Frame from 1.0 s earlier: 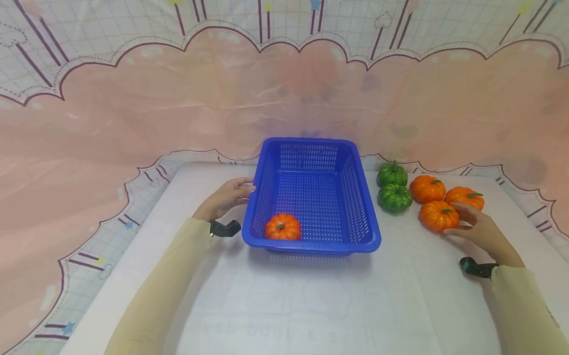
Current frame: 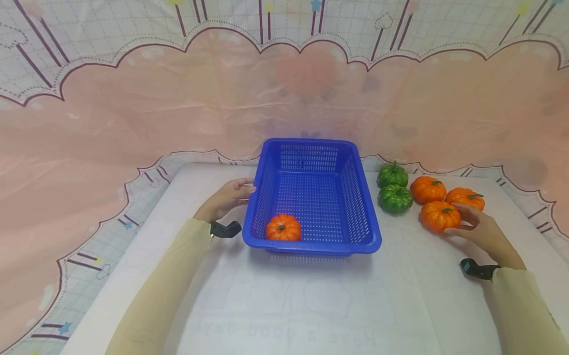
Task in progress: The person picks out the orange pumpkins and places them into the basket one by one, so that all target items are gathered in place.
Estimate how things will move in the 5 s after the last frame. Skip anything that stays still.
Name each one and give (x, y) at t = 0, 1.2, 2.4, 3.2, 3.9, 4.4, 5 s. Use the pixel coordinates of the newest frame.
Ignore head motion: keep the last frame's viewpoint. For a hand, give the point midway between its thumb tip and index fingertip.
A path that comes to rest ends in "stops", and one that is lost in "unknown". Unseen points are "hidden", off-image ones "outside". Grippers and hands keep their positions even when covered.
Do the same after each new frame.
orange pumpkin: (440, 217) (449, 201) (424, 179) (399, 164) (377, 157) (360, 153) (340, 149)
right hand: (441, 215) (448, 200) (423, 178) (400, 162) (376, 153) (358, 150) (338, 146)

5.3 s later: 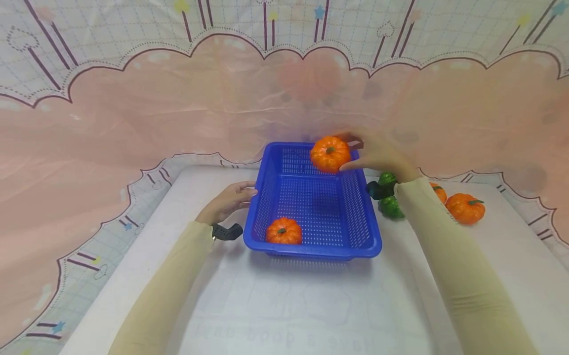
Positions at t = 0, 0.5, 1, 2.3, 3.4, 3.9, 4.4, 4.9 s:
orange pumpkin: (330, 155) (313, 160) (302, 165) (288, 180) (284, 193) (286, 197) stops
right hand: (328, 152) (311, 157) (300, 163) (286, 176) (282, 189) (283, 192) (284, 194) (285, 197)

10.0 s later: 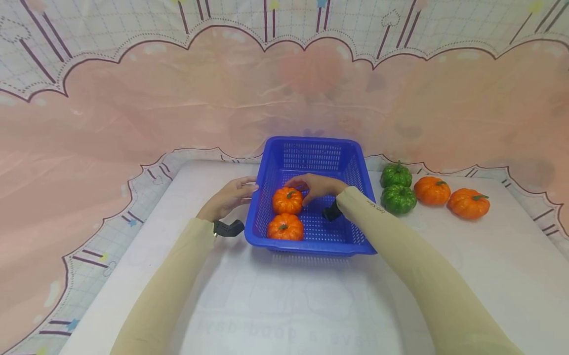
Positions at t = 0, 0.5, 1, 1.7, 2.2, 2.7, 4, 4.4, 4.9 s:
right hand: (287, 197) (288, 195) (290, 187) (293, 173) (299, 163) (303, 155) (320, 152) (331, 153) (345, 153)

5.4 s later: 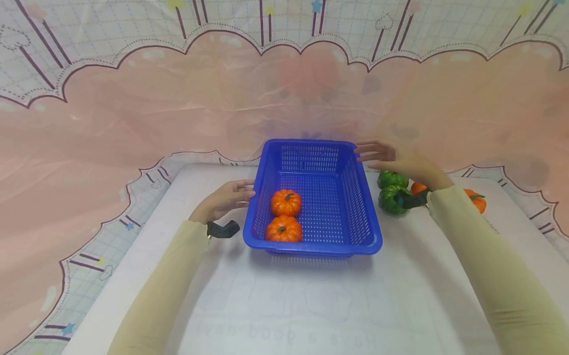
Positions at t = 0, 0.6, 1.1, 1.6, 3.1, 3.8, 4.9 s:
right hand: (356, 154) (374, 155) (391, 160) (407, 164) (470, 182) (478, 184) (473, 196)

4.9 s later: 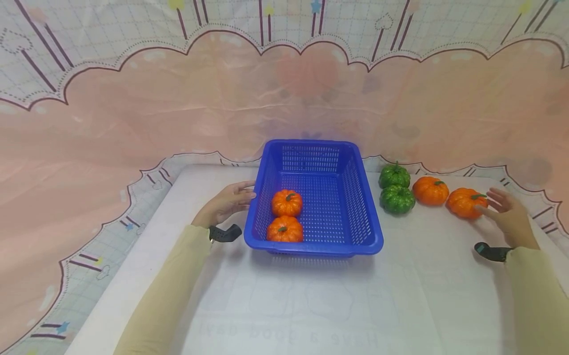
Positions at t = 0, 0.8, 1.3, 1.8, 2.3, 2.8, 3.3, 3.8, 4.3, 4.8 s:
orange pumpkin: (467, 203) (467, 203) (467, 203) (467, 203) (467, 203) (467, 203) (468, 204) (470, 204) (471, 205) (476, 197)

